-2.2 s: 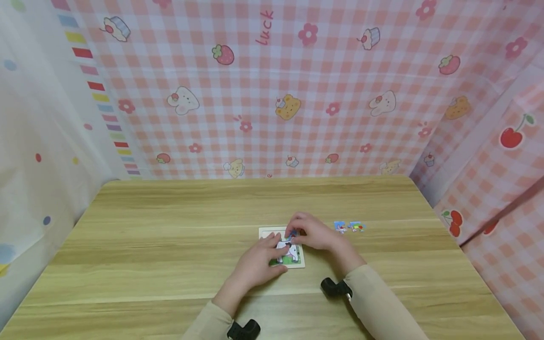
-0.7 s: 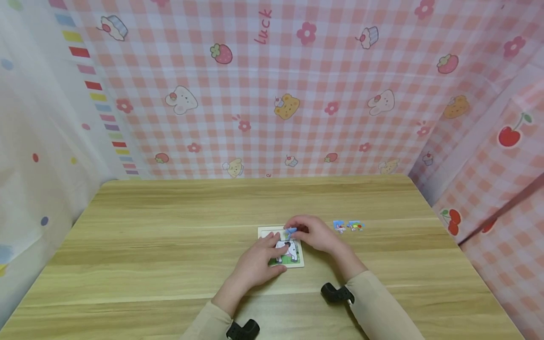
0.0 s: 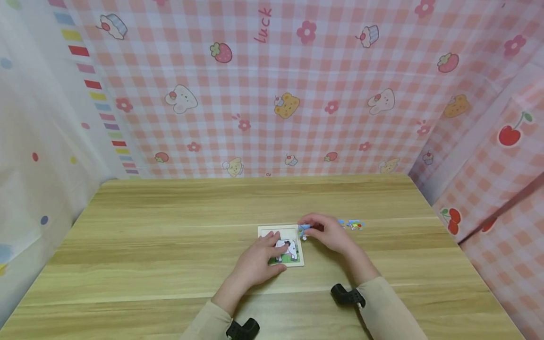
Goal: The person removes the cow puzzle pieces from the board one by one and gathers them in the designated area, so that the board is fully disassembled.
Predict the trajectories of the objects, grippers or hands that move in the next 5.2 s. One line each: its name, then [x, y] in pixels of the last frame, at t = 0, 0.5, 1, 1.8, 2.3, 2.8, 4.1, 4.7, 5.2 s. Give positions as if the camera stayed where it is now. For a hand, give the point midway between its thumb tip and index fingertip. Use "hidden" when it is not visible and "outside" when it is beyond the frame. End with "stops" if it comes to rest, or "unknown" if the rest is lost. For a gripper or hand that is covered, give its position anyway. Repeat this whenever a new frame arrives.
blue sky corner puzzle piece: [304, 230] [319, 231] [338, 230] [356, 228] [367, 225] stops
right hand: [298, 225] [313, 226] [331, 224] [349, 222] [360, 217] [363, 216] [364, 216] [348, 212] [311, 221]

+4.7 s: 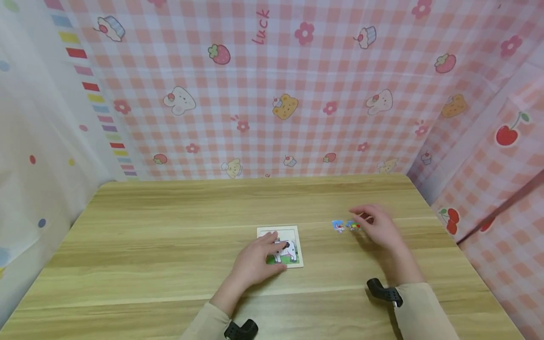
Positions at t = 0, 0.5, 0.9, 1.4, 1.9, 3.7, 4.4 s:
left hand: [284, 249] [268, 235] [266, 238] stops
right hand: [347, 212] [310, 221] [284, 231] [271, 237] [267, 239] stops

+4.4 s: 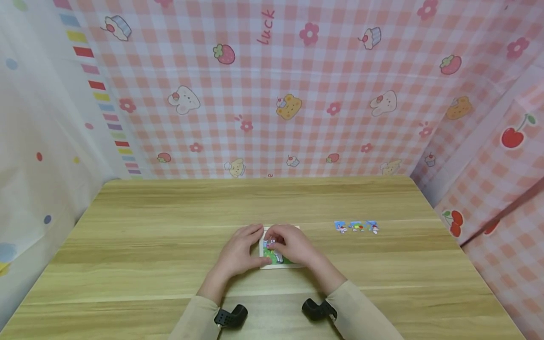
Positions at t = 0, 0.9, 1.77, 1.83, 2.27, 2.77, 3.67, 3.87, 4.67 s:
pink cow face puzzle piece: [271, 243] [277, 242] [316, 245] [320, 245] [336, 246] [345, 244] stops
right hand: [266, 240] [271, 237] [309, 240] [312, 240] [328, 240] [337, 238] stops

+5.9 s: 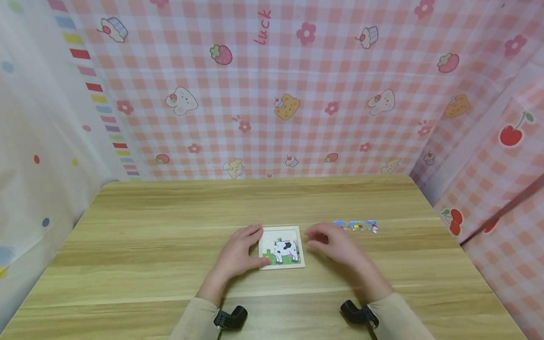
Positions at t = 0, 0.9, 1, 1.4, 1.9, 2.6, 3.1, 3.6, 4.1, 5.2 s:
right hand: [303, 237] [275, 243] [275, 244] [275, 245] [276, 245] [276, 245] [275, 243] [276, 241] stops

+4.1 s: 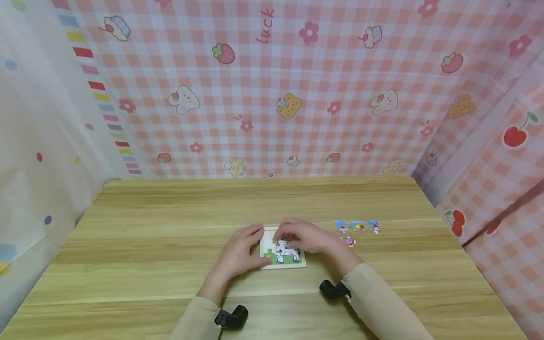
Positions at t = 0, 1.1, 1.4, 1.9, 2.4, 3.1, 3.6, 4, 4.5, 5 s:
white cow body puzzle piece: [282, 244] [280, 245] [284, 243] [304, 244] [337, 243] [363, 244] stops
right hand: [278, 239] [276, 238] [278, 236] [299, 234] [330, 232] [354, 234] stops

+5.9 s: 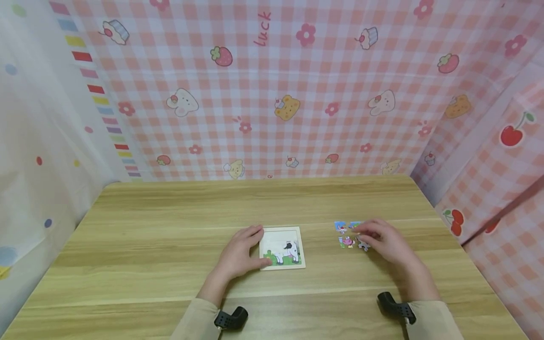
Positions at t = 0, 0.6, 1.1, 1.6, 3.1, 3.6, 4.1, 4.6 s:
left hand: [267, 242] [272, 239] [281, 256] [283, 258] stops
right hand: [351, 232] [332, 236] [322, 239] [307, 242] [288, 243] stops

